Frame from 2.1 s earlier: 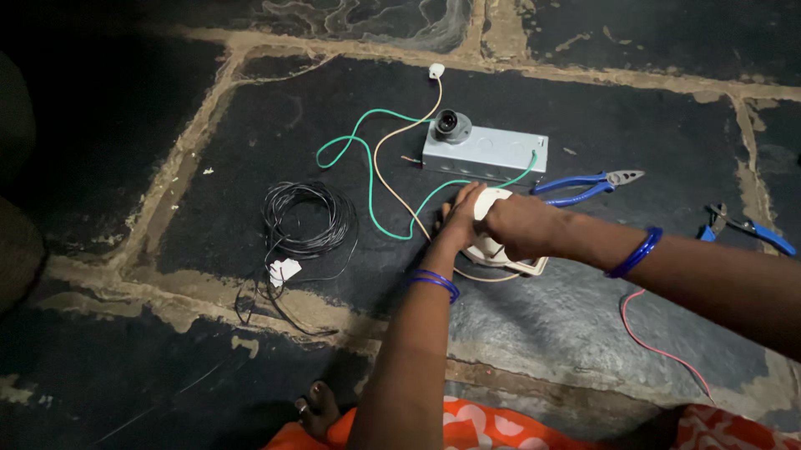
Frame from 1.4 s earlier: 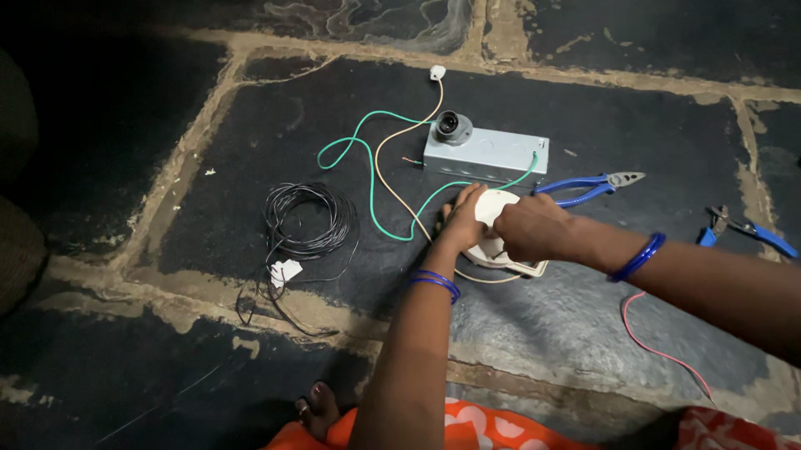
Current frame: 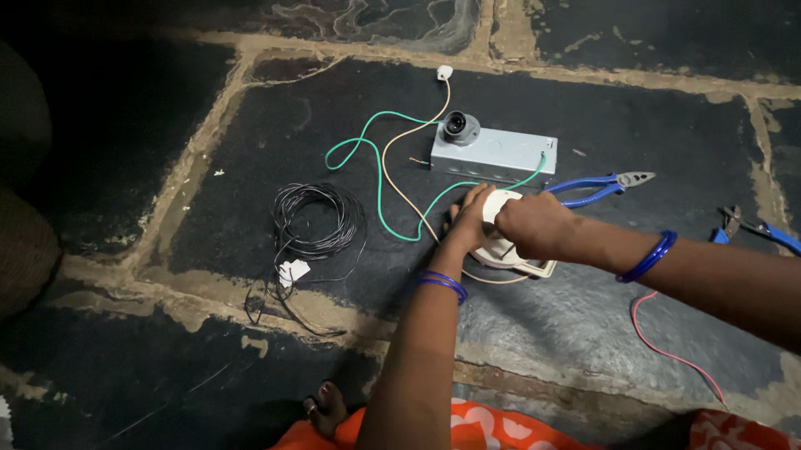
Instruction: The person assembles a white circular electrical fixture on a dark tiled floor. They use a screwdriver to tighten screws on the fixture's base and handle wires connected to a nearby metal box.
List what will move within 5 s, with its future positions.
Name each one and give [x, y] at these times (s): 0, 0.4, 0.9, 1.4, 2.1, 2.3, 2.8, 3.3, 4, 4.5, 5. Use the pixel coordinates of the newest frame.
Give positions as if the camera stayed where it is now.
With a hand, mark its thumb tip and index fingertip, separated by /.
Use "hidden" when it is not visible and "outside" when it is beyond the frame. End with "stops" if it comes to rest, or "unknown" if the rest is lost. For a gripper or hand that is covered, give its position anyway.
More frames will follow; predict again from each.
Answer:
right hand: [528, 241]/[514, 237] [515, 248]/[515, 238] [520, 249]/[504, 241] [532, 249]/[511, 247] [517, 250]/[522, 241] [529, 251]/[499, 245] [504, 248]/[519, 251] [523, 252]/[522, 245] [531, 261]/[512, 246] [507, 245]/[522, 250] [532, 262]/[521, 253]

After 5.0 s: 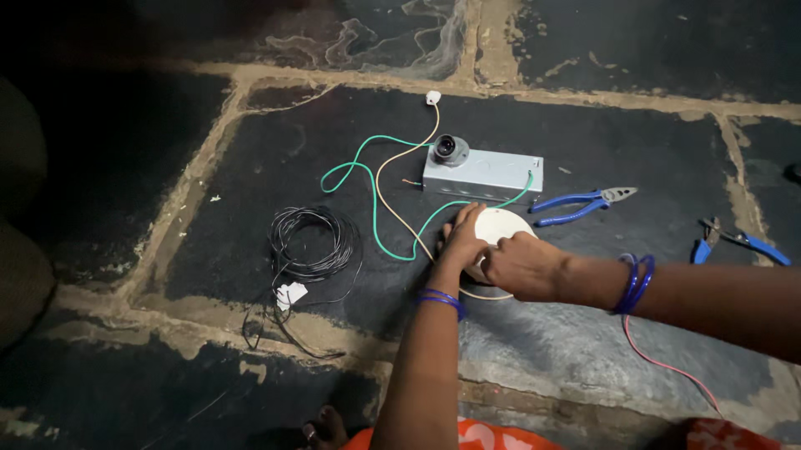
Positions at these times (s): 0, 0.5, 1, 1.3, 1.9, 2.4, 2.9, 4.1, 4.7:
white round extension reel with handle and cord: [499, 244] [496, 243] [494, 242] [488, 251] stops
left hand: [483, 251]/[482, 207] [496, 250]/[482, 204] [488, 254]/[475, 204] [501, 270]/[479, 205] [502, 287]/[490, 217] [503, 288]/[491, 217] [505, 290]/[491, 219] [516, 277]/[493, 218] [518, 275]/[491, 220]
right hand: [518, 278]/[508, 269] [524, 266]/[526, 264] [553, 241]/[556, 240] [573, 234]/[570, 226] [542, 243]/[530, 235] [538, 247]/[532, 241] [522, 235]/[528, 234] [530, 237]/[532, 230] [524, 236]/[527, 225]

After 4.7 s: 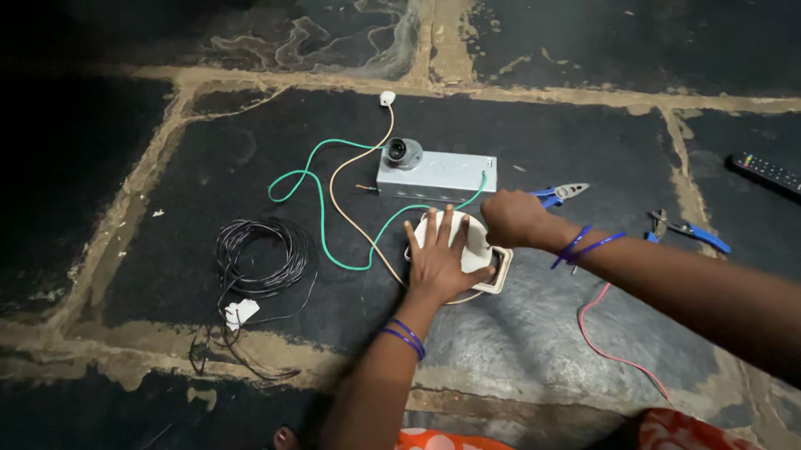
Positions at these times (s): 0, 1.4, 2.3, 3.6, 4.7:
left hand: [492, 274]/[463, 220] [489, 249]/[483, 241] [484, 249]/[487, 244] [489, 248]/[480, 234] [487, 245]/[482, 235]
right hand: [497, 235]/[498, 223] [520, 223]/[515, 222] [518, 223]/[513, 219] [504, 222]/[513, 217] [494, 223]/[504, 212]

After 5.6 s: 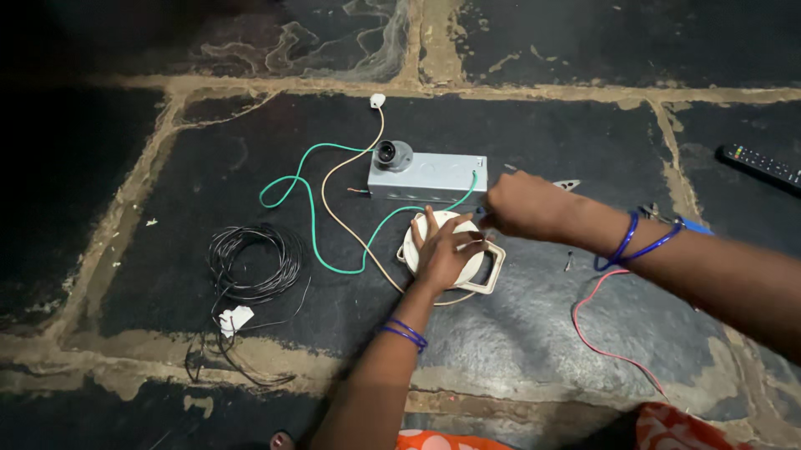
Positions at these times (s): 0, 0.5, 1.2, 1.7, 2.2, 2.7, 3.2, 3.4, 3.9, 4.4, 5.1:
white round extension reel with handle and cord: [447, 250] [446, 250] [446, 248] [446, 248] [443, 251] [444, 250] [443, 261] [441, 264] [430, 242] [422, 227] [428, 232]
clear blue tester screwdriver: [489, 221] [490, 222] [509, 225] [546, 257] [533, 281] stops
left hand: [488, 249]/[482, 242] [485, 248]/[484, 247] [483, 279]/[481, 215] [452, 231]/[443, 191] [399, 249]/[391, 249] [423, 253]/[414, 254] [419, 256]/[413, 253] [420, 254]/[412, 256] [431, 238]/[395, 222] [417, 220]/[395, 205] [428, 229]/[405, 205]
right hand: [493, 224]/[504, 216] [495, 223]/[483, 220] [509, 210]/[507, 210] [554, 235]/[552, 230] [432, 289]/[438, 211] [435, 277]/[446, 212] [471, 241]/[472, 249] [470, 248]/[472, 252] [462, 224]/[459, 234] [453, 220]/[445, 218] [443, 201]/[434, 207]

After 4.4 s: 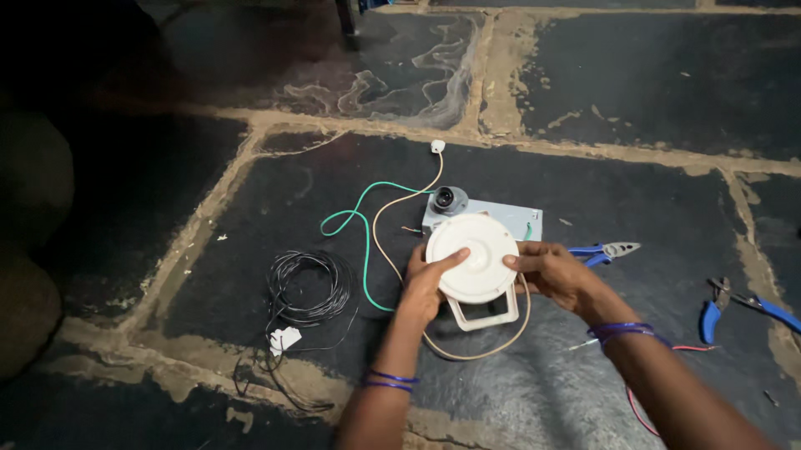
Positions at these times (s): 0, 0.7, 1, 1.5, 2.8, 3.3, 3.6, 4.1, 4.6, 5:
white round extension reel with handle and cord: [472, 261] [478, 267] [485, 278] [489, 252] [481, 263] [491, 256] [493, 251] [494, 249] [501, 245] [502, 243]
left hand: [468, 254]/[445, 237] [478, 265]/[456, 238] [483, 274]/[472, 239] [474, 247]/[426, 213] [447, 229]/[464, 235] [464, 214]/[463, 221] [469, 208]/[467, 220] [473, 208]/[468, 219] [498, 291]/[493, 215] [486, 273]/[490, 237]
right hand: [505, 257]/[496, 255] [496, 238]/[485, 242] [497, 234]/[479, 241] [508, 226]/[493, 230] [492, 254]/[502, 229] [499, 269]/[503, 228] [507, 261]/[502, 226] [505, 264]/[505, 223] [513, 269]/[504, 216] [505, 274]/[520, 210]

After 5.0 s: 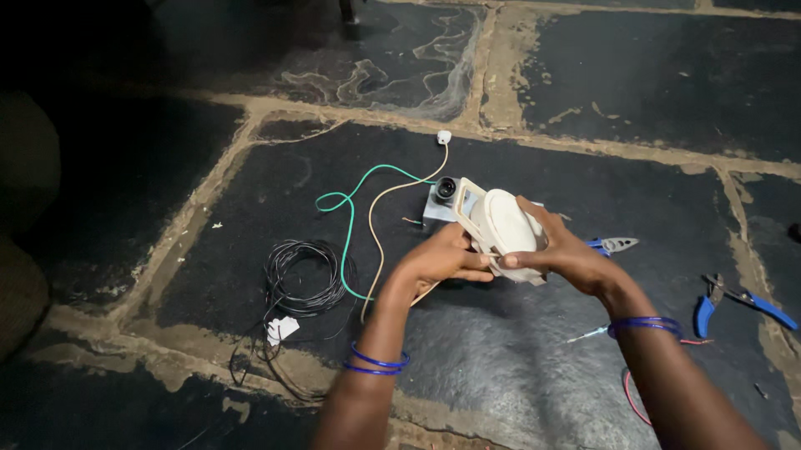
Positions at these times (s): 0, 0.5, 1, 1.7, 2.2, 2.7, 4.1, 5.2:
white round extension reel with handle and cord: [504, 233] [482, 260] [469, 280] [466, 282] [464, 282] [467, 284] [477, 295] [478, 295]
clear blue tester screwdriver: [601, 330] [601, 330] [601, 330] [601, 330] [583, 334] [515, 231] [510, 214] [504, 235]
left hand: [488, 262]/[492, 227] [458, 282]/[468, 269] [441, 301]/[442, 292] [490, 310]/[444, 249] [490, 312]/[443, 246] [493, 319]/[445, 254] [503, 326]/[464, 251] [504, 325]/[462, 250]
right hand: [508, 263]/[523, 201] [471, 291]/[514, 236] [439, 310]/[497, 257] [500, 294]/[521, 275] [580, 307]/[587, 305] [521, 173]/[517, 197] [537, 182]/[524, 166] [520, 214]/[521, 210]

